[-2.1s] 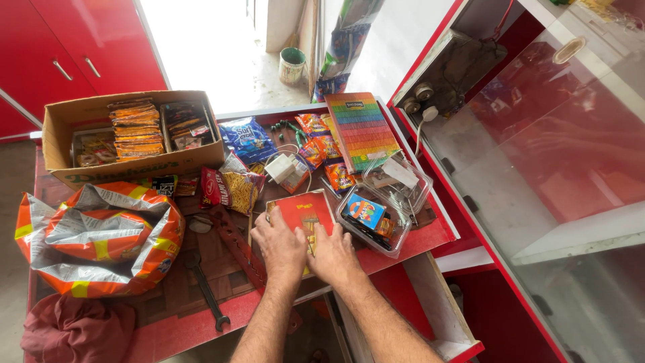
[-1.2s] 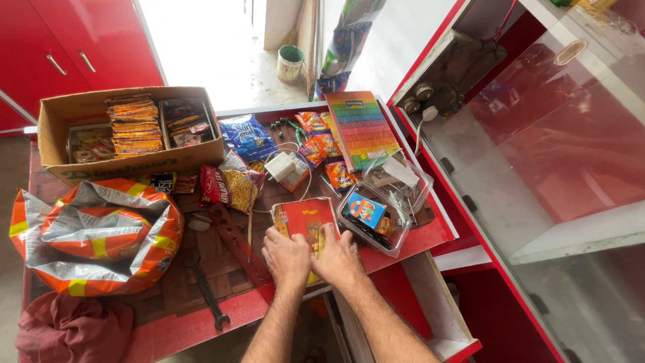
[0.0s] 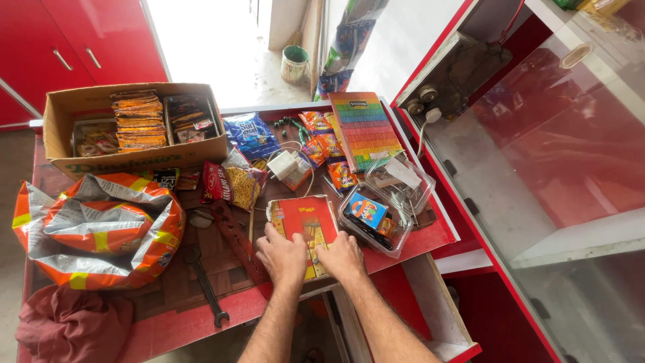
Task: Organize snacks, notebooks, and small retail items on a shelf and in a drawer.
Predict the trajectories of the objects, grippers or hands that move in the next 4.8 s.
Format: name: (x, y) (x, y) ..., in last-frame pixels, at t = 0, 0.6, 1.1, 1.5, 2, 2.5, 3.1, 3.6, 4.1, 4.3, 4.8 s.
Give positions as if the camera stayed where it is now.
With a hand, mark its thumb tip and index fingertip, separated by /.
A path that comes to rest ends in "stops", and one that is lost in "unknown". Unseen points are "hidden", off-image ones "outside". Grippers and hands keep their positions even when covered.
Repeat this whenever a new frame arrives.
red and yellow notebook: (306, 238) (309, 235) (313, 256) (351, 304) (401, 330) (416, 343) (408, 319) (377, 292) (368, 285) (368, 287) (364, 281)
left hand: (295, 236)/(266, 223) (307, 222)/(290, 216) (306, 241)/(286, 224) (335, 279)/(298, 252) (376, 308)/(332, 284) (392, 330)/(352, 302) (404, 325)/(359, 302) (385, 313)/(364, 303) (383, 320)/(371, 301) (387, 313)/(362, 295) (376, 307)/(354, 288)
right hand: (319, 248)/(339, 240) (322, 236)/(341, 230) (341, 239)/(338, 235) (370, 291)/(374, 257) (409, 327)/(406, 287) (427, 336)/(421, 303) (416, 314)/(412, 291) (382, 286)/(383, 267) (366, 289)/(378, 269) (367, 282)/(379, 272) (357, 272)/(365, 265)

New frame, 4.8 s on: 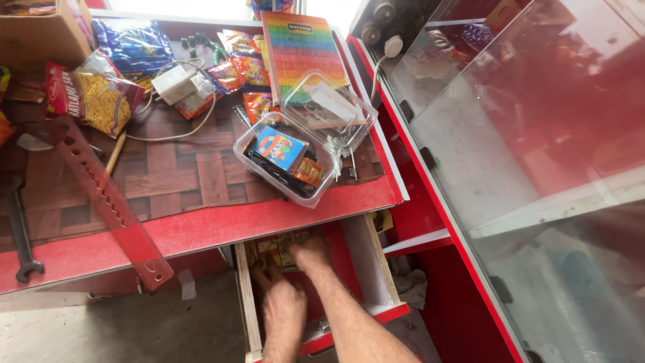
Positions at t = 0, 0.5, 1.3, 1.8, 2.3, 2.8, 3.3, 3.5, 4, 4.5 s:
red and yellow notebook: (279, 250) (280, 251) (266, 270) stops
left hand: (293, 285)/(268, 258) (284, 278)/(269, 267) (291, 287)/(274, 277) (283, 280)/(273, 256) (251, 276)/(236, 245) (241, 248)/(232, 220) (239, 240)/(231, 217) (237, 241)/(232, 217) (235, 241)/(230, 216) (234, 245)/(230, 242)
right hand: (284, 243)/(300, 236) (286, 258)/(316, 240) (286, 265)/(303, 254) (296, 265)/(295, 252) (260, 269)/(266, 242) (249, 245)/(258, 216) (248, 237)/(265, 212) (248, 238)/(266, 208) (245, 237)/(262, 214) (241, 237)/(264, 233)

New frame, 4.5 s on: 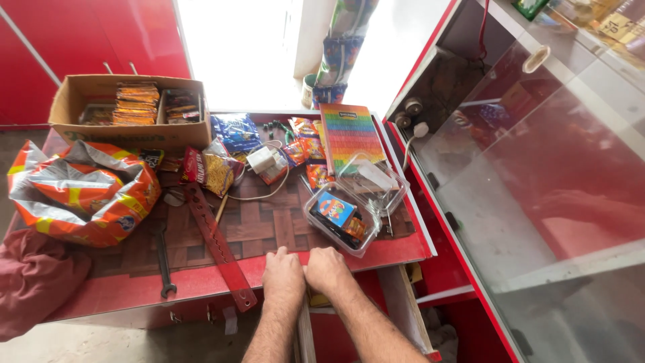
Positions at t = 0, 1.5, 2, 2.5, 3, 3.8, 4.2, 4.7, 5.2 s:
clear plastic container with hinged lid: (343, 218) (343, 218) (343, 218) (343, 218) (343, 218) (343, 213) (323, 217) (294, 226) (294, 229)
left hand: (295, 273)/(292, 270) (291, 265)/(292, 263) (289, 265)/(290, 254) (289, 258)/(289, 246) (291, 256)/(288, 246) (297, 206)/(296, 206) (284, 204)/(286, 203) (266, 217)/(267, 196) (268, 206)/(256, 195)
right hand: (301, 267)/(316, 265) (294, 257)/(310, 250) (291, 254)/(306, 246) (302, 255)/(306, 252) (304, 251)/(306, 254) (309, 214)/(309, 211) (287, 232)/(292, 217) (290, 217)/(296, 205) (305, 202)/(348, 194)

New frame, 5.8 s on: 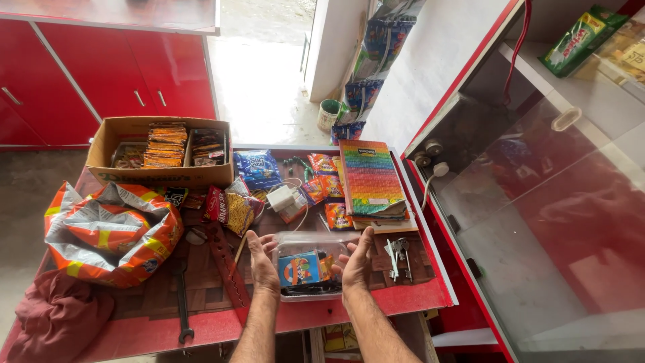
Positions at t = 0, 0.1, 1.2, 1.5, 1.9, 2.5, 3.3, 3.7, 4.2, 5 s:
red and yellow notebook: (340, 338) (340, 338) (340, 338) (340, 338) (340, 338) (348, 321) hidden hidden (355, 318) (359, 335)
left hand: (248, 236)/(273, 236) (251, 234)/(277, 239) (287, 270)/(278, 276) (278, 264)/(271, 275) (307, 299)/(304, 312) (354, 335)/(336, 329) (346, 321)/(343, 322) (346, 337)/(339, 323) (352, 350)/(339, 321) (349, 347)/(322, 323)
right hand: (369, 234)/(360, 238) (366, 234)/(352, 241) (329, 281)/(340, 256) (324, 281)/(343, 254) (350, 297)/(361, 290) (362, 331)/(367, 328) (344, 304)/(354, 302) (344, 312)/(384, 308) (346, 317)/(355, 315) (358, 338)/(388, 329)

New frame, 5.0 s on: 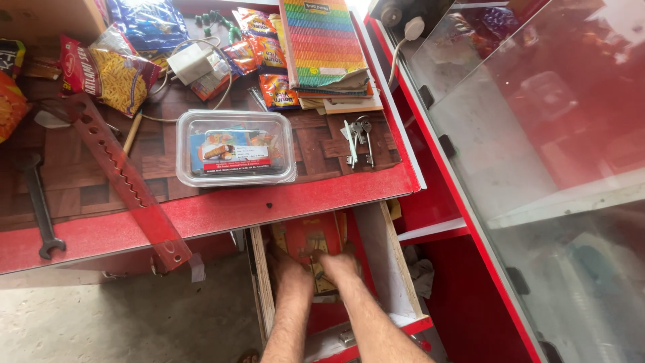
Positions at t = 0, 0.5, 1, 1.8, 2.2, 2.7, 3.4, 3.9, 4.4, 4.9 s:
red and yellow notebook: (312, 250) (320, 262) (317, 269) (323, 320) (324, 328) (324, 331) (316, 342) stops
clear plastic container with hinged lid: (237, 148) (237, 148) (237, 148) (237, 148) (237, 148) (237, 148) (237, 148) (239, 154) (271, 182) (313, 225)
red wooden drawer: (337, 286) (337, 286) (337, 286) (342, 309) stops
left hand: (302, 263)/(269, 240) (308, 271)/(283, 247) (310, 253)/(293, 221) (320, 296)/(306, 268) (314, 298)/(299, 272) (309, 308)/(301, 279) (301, 237)/(300, 237) (221, 177)/(173, 150) (223, 198)/(214, 193) (262, 244)/(253, 239)
right hand: (312, 253)/(347, 242) (316, 252)/(355, 238) (314, 253)/(336, 233) (317, 264)/(327, 258) (319, 269)/(329, 267) (316, 276)/(321, 273) (310, 204)/(311, 215) (284, 176)/(296, 171) (321, 200)/(322, 192) (358, 226)/(359, 225)

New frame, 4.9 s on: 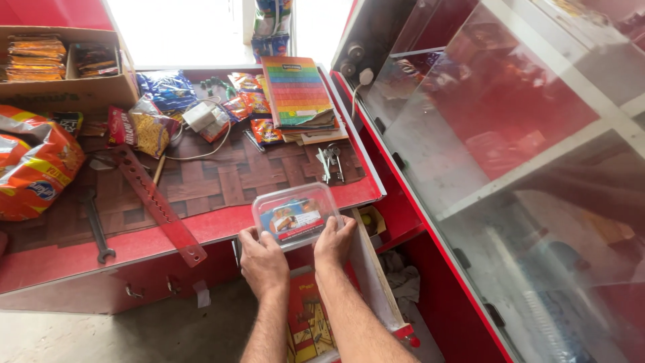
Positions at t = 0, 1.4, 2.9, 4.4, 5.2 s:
clear plastic container with hinged lid: (298, 217) (297, 243) hidden hidden hidden
red plastic ruler: (158, 206) (158, 206) (151, 207) (281, 245) (313, 273)
left hand: (263, 232)/(256, 232) (304, 253)/(296, 249) (222, 242)/(210, 227) (272, 227)/(265, 217) (308, 249)/(307, 244)
right hand: (333, 217)/(336, 218) (320, 251)/(328, 250) (224, 232)/(226, 230) (277, 247)/(284, 237) (313, 255)/(308, 272)

